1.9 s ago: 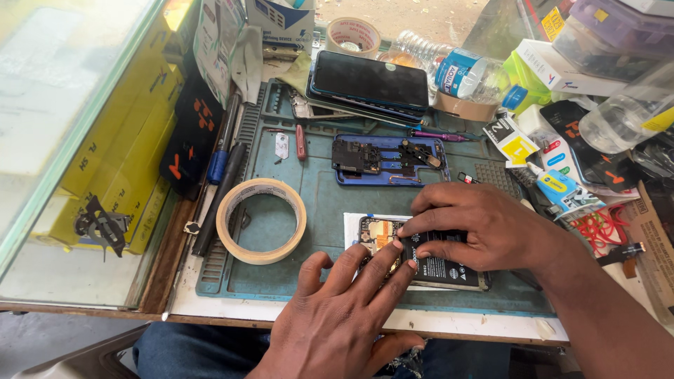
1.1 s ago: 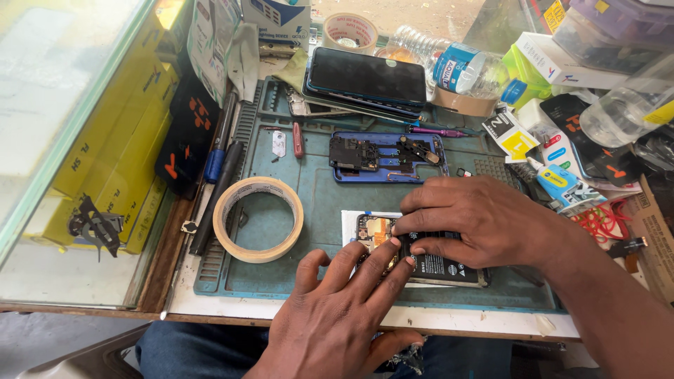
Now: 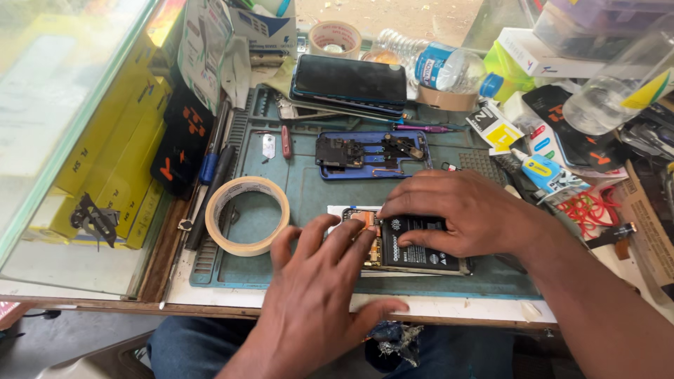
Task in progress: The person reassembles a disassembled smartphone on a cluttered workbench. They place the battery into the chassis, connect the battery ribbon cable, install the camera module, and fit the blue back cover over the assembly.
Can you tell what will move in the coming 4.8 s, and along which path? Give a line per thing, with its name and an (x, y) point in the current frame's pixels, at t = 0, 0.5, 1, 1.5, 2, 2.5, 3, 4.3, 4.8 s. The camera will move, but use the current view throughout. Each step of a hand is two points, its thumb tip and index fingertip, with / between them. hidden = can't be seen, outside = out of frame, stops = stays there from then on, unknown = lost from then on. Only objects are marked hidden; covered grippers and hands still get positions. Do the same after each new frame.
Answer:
left hand: (400, 307)/(363, 225) (384, 280)/(352, 271) (359, 210)/(360, 203) (381, 214)/(376, 195) (384, 209)/(376, 201) (380, 207)/(382, 208) (378, 207)/(378, 199) (381, 209)/(371, 222) (384, 211)/(380, 218)
right hand: (402, 246)/(386, 214) (404, 242)/(395, 216) (405, 238)/(397, 215) (404, 237)/(397, 213) (405, 236)/(399, 207) (405, 238)/(397, 210) (404, 236)/(400, 208) (464, 230)/(469, 216) (414, 302)/(413, 283)

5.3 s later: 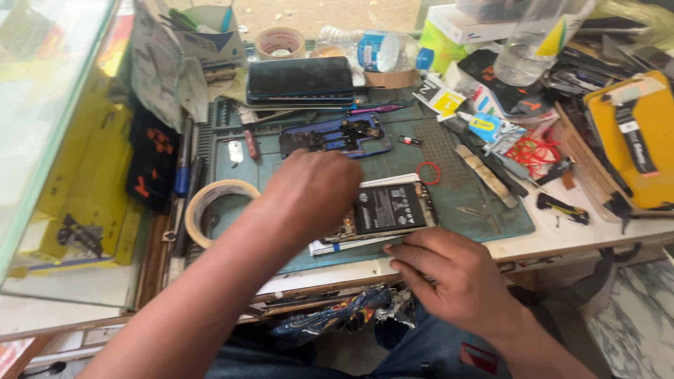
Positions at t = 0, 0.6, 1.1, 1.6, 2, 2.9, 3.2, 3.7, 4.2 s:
black motherboard cover with blue camera module: (302, 142) (297, 148) (303, 143) (295, 134) (343, 128) (300, 115) (299, 125) (294, 124) (284, 123)
small black loudspeaker module: (360, 130) (360, 130) (360, 130) (358, 128) (357, 129) (356, 130) (356, 130) (368, 116) (346, 137)
left hand: (339, 192)/(339, 196) (278, 152)/(280, 140) (292, 157)/(290, 145) (290, 156)/(288, 115) (331, 153)/(330, 96) (300, 140)/(291, 98) (298, 152)/(290, 114) (294, 149)/(283, 116) (288, 150)/(268, 126)
right hand: (396, 265)/(394, 251) (419, 155)/(415, 147) (384, 122)/(382, 116) (375, 131)/(373, 122) (372, 127)/(353, 127) (371, 137)/(374, 127) (371, 138)/(375, 129) (375, 115)/(370, 118) (354, 143)/(353, 130)

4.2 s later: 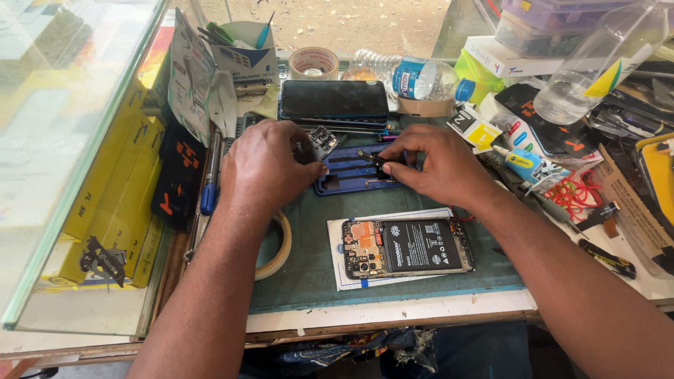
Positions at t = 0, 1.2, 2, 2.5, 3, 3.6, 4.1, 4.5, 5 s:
black motherboard cover with blue camera module: (316, 144) (312, 125) (313, 124) (314, 124) (323, 129) (340, 168) (340, 167) (345, 165) (383, 163)
small black loudspeaker module: (376, 162) (351, 162) (384, 145) (363, 145) (389, 149) (424, 195) (431, 194) stops
left hand: (320, 174)/(301, 147) (318, 153)/(297, 129) (319, 153)/(299, 124) (321, 154)/(301, 127) (329, 159)/(307, 123) (336, 195)/(331, 154) (335, 194)/(331, 154) (342, 192)/(342, 147) (373, 192)/(382, 134)
right hand: (387, 171)/(386, 158) (366, 170)/(363, 159) (383, 153)/(381, 140) (371, 155)/(371, 142) (395, 156)/(389, 148) (421, 193)/(412, 190) (439, 188)/(430, 189) (438, 181)/(429, 180) (426, 157)/(393, 150)

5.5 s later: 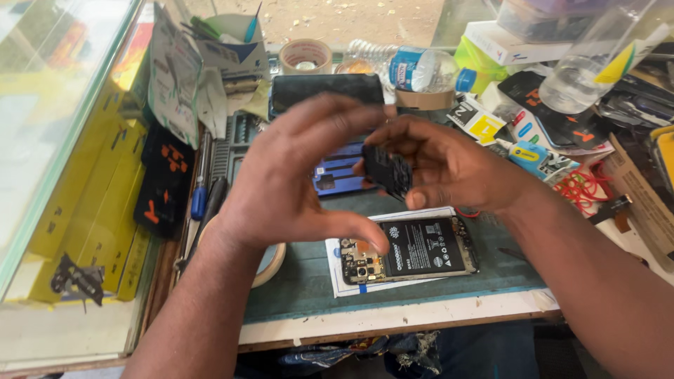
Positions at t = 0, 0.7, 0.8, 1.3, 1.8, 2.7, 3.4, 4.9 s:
black motherboard cover with blue camera module: (386, 173) (393, 206) (388, 214) (372, 247) (363, 258) (363, 258) (363, 260) (365, 253)
left hand: (384, 245)/(380, 117) (322, 179)/(321, 169) (327, 187)/(326, 178) (320, 188)/(316, 174) (323, 279)/(316, 261) (344, 295)/(342, 269) (349, 274)/(347, 262) (357, 277)/(348, 262)
right hand: (410, 206)/(370, 143) (402, 246)/(376, 183) (399, 252)/(371, 189) (388, 283)/(366, 219) (379, 299)/(354, 238) (378, 296)/(361, 239) (383, 286)/(363, 244) (380, 280)/(362, 241)

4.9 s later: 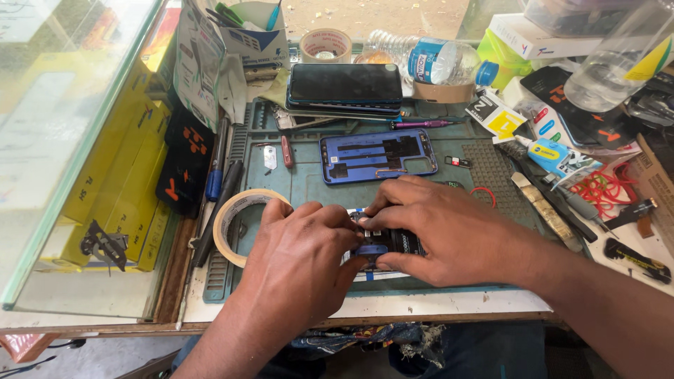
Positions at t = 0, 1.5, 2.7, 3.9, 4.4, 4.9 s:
left hand: (363, 262)/(354, 247) (357, 273)/(354, 247) (346, 265)/(349, 256) (362, 278)/(355, 208) (373, 233)/(358, 231) (370, 231)/(357, 214)
right hand: (385, 267)/(370, 229) (386, 254)/(366, 225) (393, 293)/(376, 282) (388, 224)/(383, 217) (389, 226)/(383, 216) (392, 230)/(386, 220)

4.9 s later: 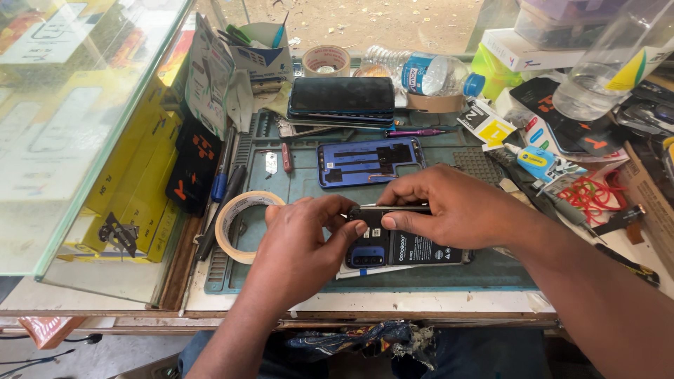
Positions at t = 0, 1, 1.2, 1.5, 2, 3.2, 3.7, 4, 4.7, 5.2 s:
small black loudspeaker module: (433, 192) (433, 192) (433, 192) (433, 192) (435, 190) (430, 175) (419, 166) (413, 168) (403, 173) (395, 159)
left hand: (365, 227)/(354, 212) (360, 222)/(347, 207) (359, 224)/(345, 205) (356, 223)/(334, 212) (358, 228)/(334, 217) (411, 171)/(407, 166) (407, 168)/(408, 167) (408, 168)/(409, 169) (393, 174)/(395, 173) (382, 160)/(382, 159)
right hand: (386, 227)/(383, 219) (385, 216)/(369, 209) (380, 217)/(368, 203) (459, 132)/(451, 127) (458, 194)/(447, 175) (455, 182)/(446, 165) (436, 172)/(423, 152) (423, 165)/(417, 158) (453, 167)/(445, 161) (463, 182)/(450, 180)

